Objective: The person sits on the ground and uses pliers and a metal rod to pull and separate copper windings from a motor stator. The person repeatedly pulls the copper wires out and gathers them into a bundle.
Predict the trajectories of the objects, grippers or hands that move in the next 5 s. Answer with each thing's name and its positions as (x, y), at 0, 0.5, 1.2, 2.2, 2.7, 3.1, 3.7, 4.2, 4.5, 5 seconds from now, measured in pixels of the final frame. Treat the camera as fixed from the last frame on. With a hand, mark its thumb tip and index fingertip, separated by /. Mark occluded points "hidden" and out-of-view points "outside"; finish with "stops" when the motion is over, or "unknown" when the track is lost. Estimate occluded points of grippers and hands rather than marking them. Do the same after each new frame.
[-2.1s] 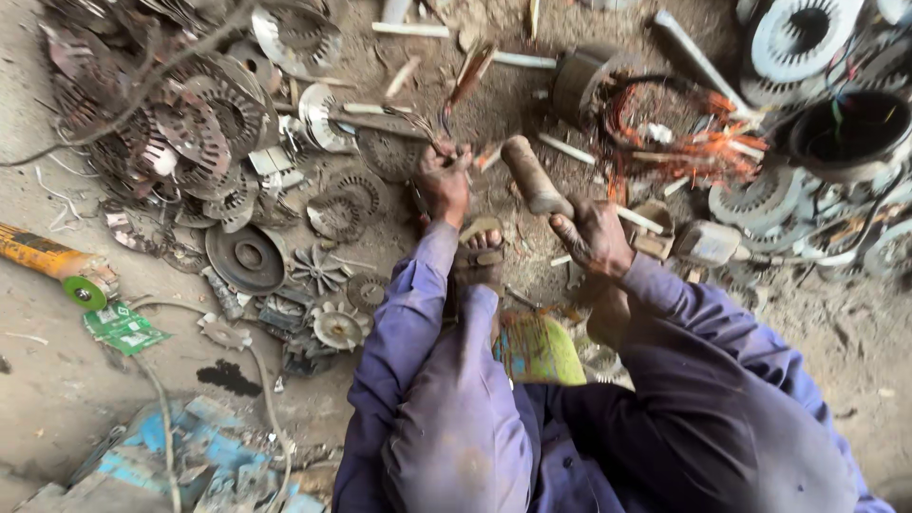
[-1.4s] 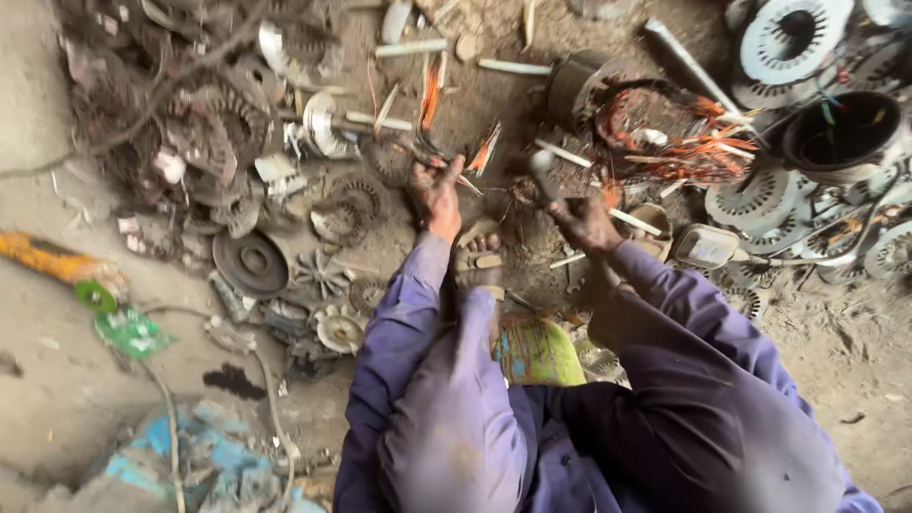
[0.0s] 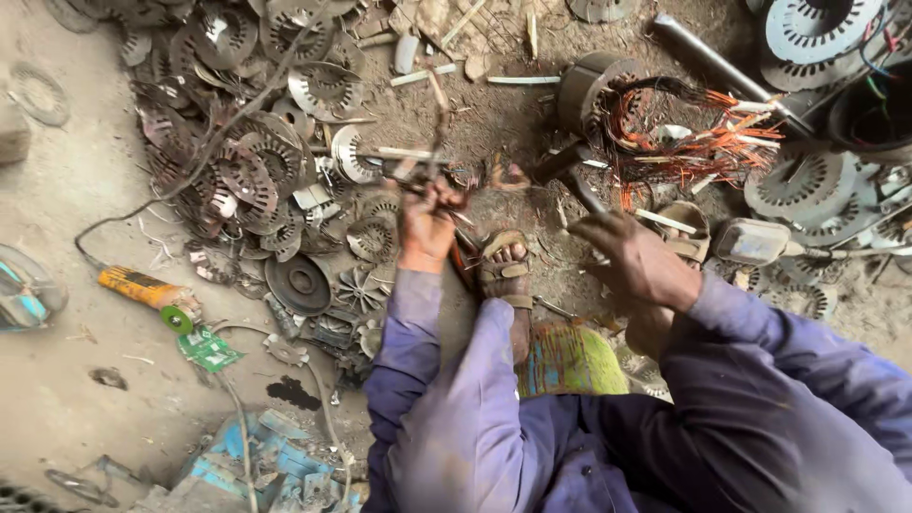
hammer: (573, 180) (573, 180) (573, 180) (573, 180) (588, 194) (603, 207) (582, 182) (572, 164) (567, 169) (559, 171)
bundle of copper wire: (445, 178) (506, 208) (496, 211) (542, 229) (526, 197) (474, 175) (476, 169) (493, 180) (503, 177) (504, 175)
left hand: (428, 185)/(424, 173) (503, 217)/(503, 209) (503, 249)/(495, 246) (501, 247)/(514, 246) (494, 222)/(489, 195) (466, 215)/(465, 203) (487, 197)/(481, 188) (517, 206)/(505, 213) (521, 201)/(503, 221) (515, 208)/(512, 210)
right hand: (591, 265)/(578, 229) (547, 244)/(543, 240) (582, 249)/(575, 231) (627, 236)/(602, 207) (598, 230)/(587, 227) (699, 200)/(703, 179) (610, 228)/(622, 217) (585, 206)/(588, 216) (582, 211)/(593, 224) (580, 212)/(595, 234)

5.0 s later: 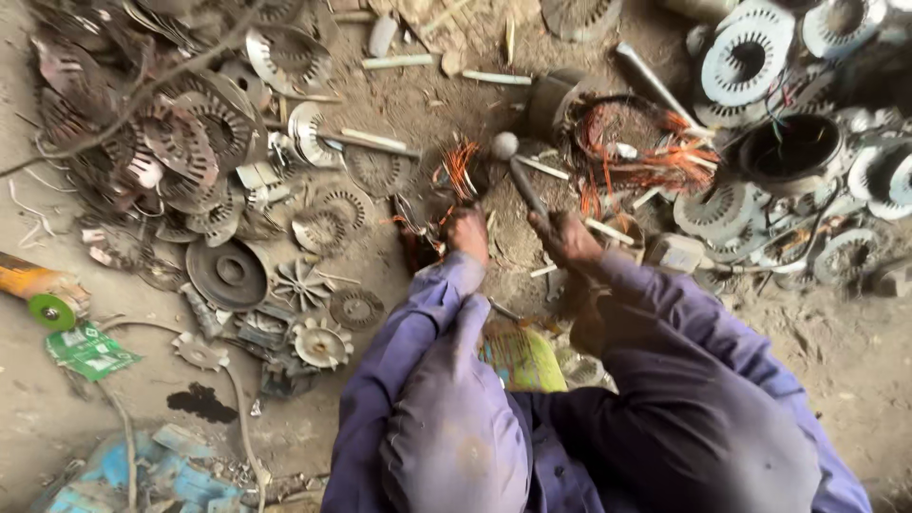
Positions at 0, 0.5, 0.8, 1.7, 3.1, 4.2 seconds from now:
hammer: (519, 177) (533, 198) (536, 227) stops
bundle of copper wire: (459, 178) (442, 174) (420, 208) (654, 225) (545, 201) (605, 223)
left hand: (468, 211)/(464, 213) (457, 233)/(447, 210) (401, 206)/(409, 196) (534, 296)/(544, 266) (444, 229)/(478, 228) (490, 247)/(505, 212)
right hand: (534, 218)/(544, 240) (535, 244)/(550, 264) (531, 267)/(536, 250) (754, 218)/(779, 200) (773, 250)/(789, 212) (791, 186)/(800, 158)

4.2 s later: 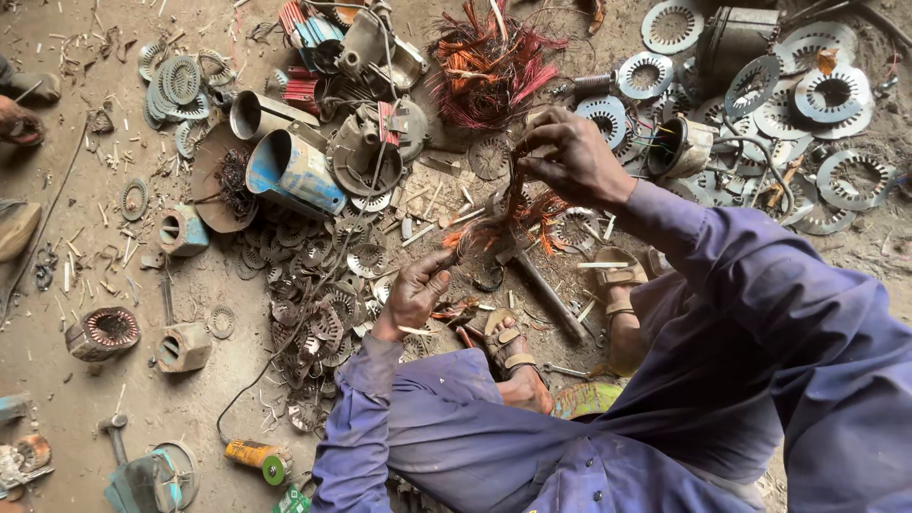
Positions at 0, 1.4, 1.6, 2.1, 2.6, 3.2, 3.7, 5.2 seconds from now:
bundle of copper wire: (482, 228) (440, 215) (383, 198) (353, 193) (348, 216) (276, 235) (247, 275) (410, 184)
tangled loop of binding string and wire: hidden (489, 260) (482, 246) (482, 219) (492, 260) (520, 286) (611, 212) (772, 169)
left hand: (444, 272)/(455, 258) (415, 219)/(425, 216) (368, 217)/(378, 213) (336, 226)/(343, 219) (314, 219)/(331, 222) (267, 255)/(287, 243) (247, 285)/(262, 286) (432, 201)/(413, 183)
right hand: (519, 162)/(520, 152) (491, 258)/(498, 254) (506, 241)/(507, 237) (511, 215)/(512, 213) (518, 269)/(535, 260) (531, 311)/(555, 309) (630, 254)/(616, 248) (768, 200)/(773, 201)

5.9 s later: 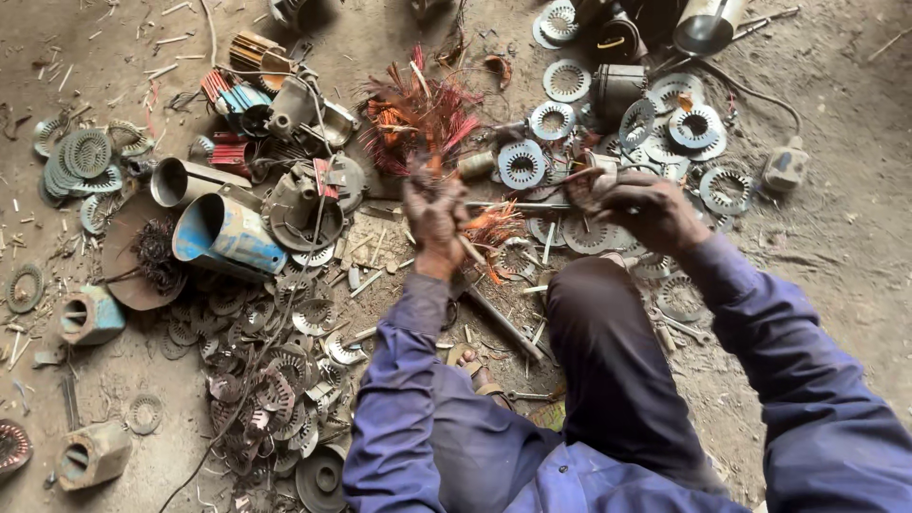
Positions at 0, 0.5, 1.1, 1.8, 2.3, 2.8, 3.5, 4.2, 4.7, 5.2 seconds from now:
bundle of copper wire: (435, 178) (400, 205) (447, 177) (469, 183) (335, 212) (358, 206) (390, 216) (372, 216) (369, 220) (375, 224)
tangled loop of binding string and wire: (586, 182) (666, 199) hidden hidden (727, 199) (711, 208) (689, 219) stops
left hand: (456, 181)/(434, 161) (407, 211)/(382, 187) (476, 206)/(455, 164) (484, 214)/(468, 194) (350, 233)/(323, 219) (370, 238)/(354, 217) (386, 246)/(379, 226) (391, 234)/(382, 223) (394, 232)/(376, 224) (410, 232)/(391, 233)
right hand: (597, 219)/(606, 210) (667, 230)/(669, 222) (588, 210)/(571, 210) (565, 222)/(555, 220) (716, 234)/(733, 208) unknown

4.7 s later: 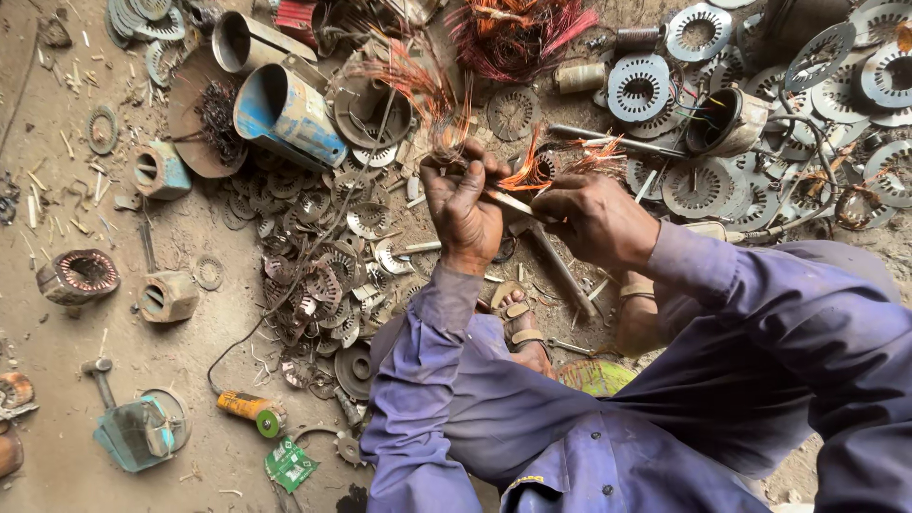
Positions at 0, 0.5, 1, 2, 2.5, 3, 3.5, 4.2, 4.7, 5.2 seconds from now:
bundle of copper wire: (450, 140) (456, 145) (475, 154) (481, 160) (509, 148) (504, 161) (493, 167) (496, 176) (484, 176) (460, 177)
left hand: (479, 162)/(459, 146) (496, 162)/(472, 159) (503, 176)/(475, 174) (509, 186)/(486, 179) (532, 193)/(511, 188) (532, 189)/(507, 172) (514, 179)/(483, 169) (513, 184)/(482, 166) (493, 179)/(464, 171) (464, 174)/(435, 163)
right hand: (543, 223)/(539, 213) (572, 203)/(559, 201) (584, 213)/(560, 209) (558, 223)/(544, 216) (547, 213)/(549, 221) (554, 207)/(556, 208) (554, 207)/(558, 200) (566, 221)/(562, 208) (590, 184)/(592, 186) (639, 160)/(628, 176)

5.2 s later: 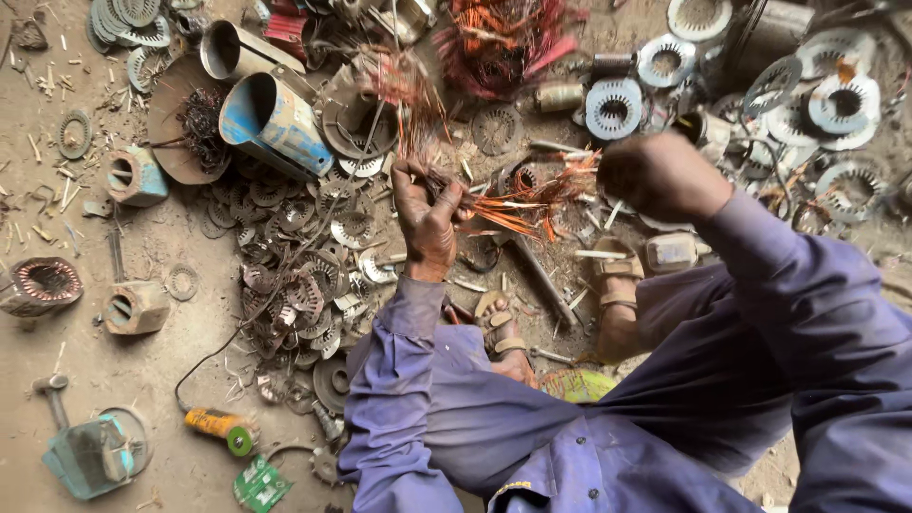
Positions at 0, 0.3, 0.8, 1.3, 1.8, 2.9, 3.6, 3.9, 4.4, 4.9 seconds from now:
bundle of copper wire: (449, 182) (463, 183) (471, 180) (473, 181) (461, 177) (451, 165) (440, 186) (442, 188) (447, 187) (434, 186)
left hand: (453, 179)/(425, 168) (467, 182)/(438, 169) (484, 180)/(455, 173) (476, 181)/(449, 175) (478, 183)/(445, 174) (464, 172)/(461, 142) (481, 173)/(476, 183) (482, 177)/(472, 176) (491, 182)/(475, 172) (457, 176)/(447, 172)
right hand: (617, 169)/(608, 184) (552, 209)/(552, 198) (539, 200)/(535, 192) (555, 165)/(561, 166) (527, 214)/(511, 180) (549, 192)/(526, 202) (549, 207)/(540, 177) (546, 208)/(531, 180) (548, 186)/(553, 207) (604, 144)/(587, 138)

